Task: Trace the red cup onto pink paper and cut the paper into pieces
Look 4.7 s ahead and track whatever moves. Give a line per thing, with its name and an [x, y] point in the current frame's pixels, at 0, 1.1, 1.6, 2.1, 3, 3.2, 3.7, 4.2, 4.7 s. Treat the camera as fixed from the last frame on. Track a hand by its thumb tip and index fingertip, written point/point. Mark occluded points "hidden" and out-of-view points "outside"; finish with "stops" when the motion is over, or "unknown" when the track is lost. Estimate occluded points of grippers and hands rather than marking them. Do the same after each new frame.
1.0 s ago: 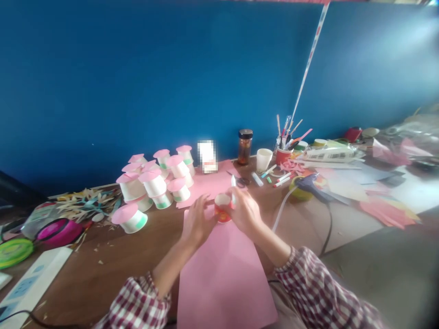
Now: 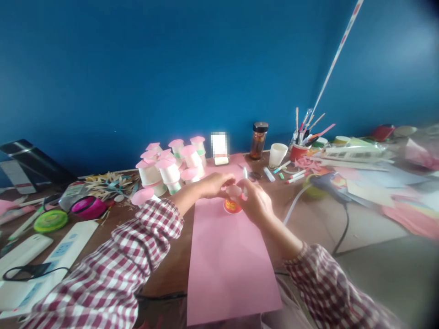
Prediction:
red paper cup: [233, 200] hidden [230, 200] [230, 200] [233, 198] [233, 199] [234, 198] [216, 178] [188, 233]
white marker with green end: [245, 181] [222, 220] [221, 220] [226, 222] [251, 216] [254, 213] [264, 240] [252, 249] [252, 244]
right hand: [234, 194]/[238, 188] [225, 221]/[222, 219] [224, 218]/[223, 218] [229, 221]/[226, 224] [252, 218]/[247, 215] [255, 214]/[249, 211] [263, 254]/[250, 246] [253, 265]/[241, 258] [251, 261]/[238, 248]

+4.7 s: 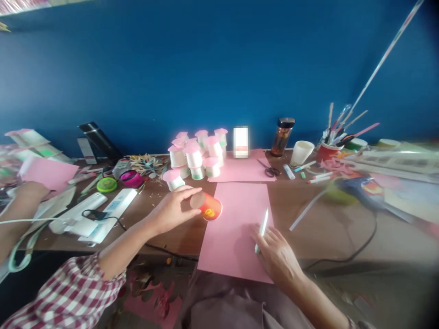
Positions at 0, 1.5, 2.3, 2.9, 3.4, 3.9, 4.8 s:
red paper cup: [207, 206] [218, 204] stops
white marker with green end: [262, 230] [274, 184] [262, 172] [263, 171] [263, 172] [266, 160] [273, 164]
pink paper sheet: [238, 227] [238, 227] [239, 226] [238, 232] [236, 230] [246, 217] [248, 207]
left hand: [201, 209]/[203, 189] [206, 207]/[207, 201] [214, 188]/[214, 183] [214, 186]/[214, 188] [214, 183]/[213, 184] [217, 177]/[216, 180] [206, 176]/[209, 173]
right hand: [259, 245]/[249, 231] [272, 201]/[263, 196] [262, 186]/[260, 189] [264, 184]/[261, 186] [264, 185]/[261, 187] [265, 172]/[262, 173] [266, 181]/[264, 176]

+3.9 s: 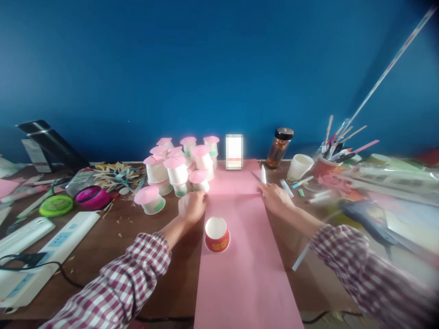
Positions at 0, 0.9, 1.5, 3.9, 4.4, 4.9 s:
red paper cup: [217, 235] [217, 235] [217, 235] [223, 214] [220, 217] [214, 222]
white marker with green end: [263, 177] [275, 188] [267, 251] hidden [253, 188] [225, 190]
pink paper sheet: [241, 251] [243, 235] stops
left hand: [206, 196]/[205, 200] [191, 199]/[196, 193] [232, 297]/[231, 282] [222, 224]/[213, 208] [224, 225]/[213, 204] [224, 231]/[205, 208]
right hand: [263, 192]/[259, 192] [266, 209]/[263, 201] [256, 273]/[251, 260] unknown

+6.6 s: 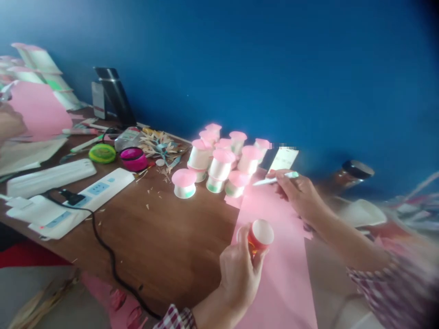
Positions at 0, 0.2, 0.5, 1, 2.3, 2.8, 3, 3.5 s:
white marker with green end: [276, 179] [251, 189] [238, 207] [235, 212] [272, 212] [291, 239] [294, 250] [286, 279]
right hand: [276, 174]/[268, 179] [251, 180]/[256, 191] [234, 198]/[249, 208] [230, 203]/[244, 212] [269, 208]/[274, 217] [294, 237]/[292, 243] [297, 250]/[294, 254] [287, 286]/[284, 278]

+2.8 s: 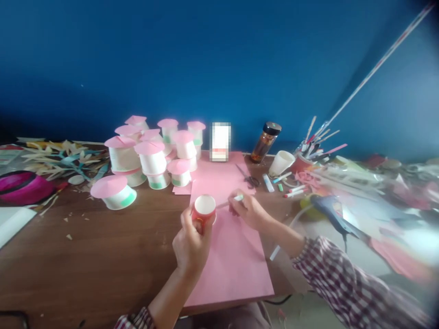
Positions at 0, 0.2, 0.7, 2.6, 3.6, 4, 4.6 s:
red paper cup: [204, 212] [204, 213] [205, 213] [211, 219] [212, 220] [208, 217] [200, 218]
white marker with green end: [230, 202] [233, 209] [229, 235] [225, 184] [226, 183] [238, 186] [181, 283]
right hand: [230, 199]/[231, 205] [234, 209]/[233, 212] [230, 239]/[228, 234] [205, 215]/[211, 197] [207, 211]/[214, 196] [223, 211]/[223, 195] [180, 294]/[175, 275]

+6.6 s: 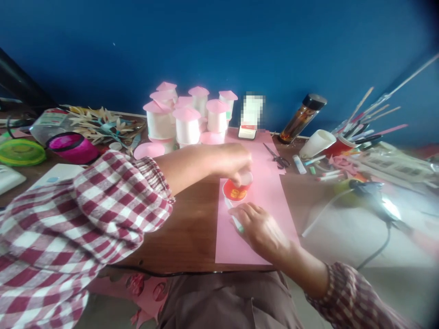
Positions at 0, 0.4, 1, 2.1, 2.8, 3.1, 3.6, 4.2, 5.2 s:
red paper cup: hidden [240, 186] [244, 186] [278, 173] [287, 192] [284, 190] [279, 189] [279, 186] [270, 182]
white marker with green end: [233, 216] [253, 213] [270, 199] [311, 252] [343, 269] [346, 268] [386, 254] [308, 168] [299, 168]
right hand: [236, 219]/[232, 217] [252, 217]/[248, 213] [272, 200]/[268, 201] [310, 270]/[296, 255] [333, 286]/[328, 270] [337, 284]/[330, 269] [366, 271]/[366, 251] [292, 191]/[293, 173] [283, 186]/[287, 176]

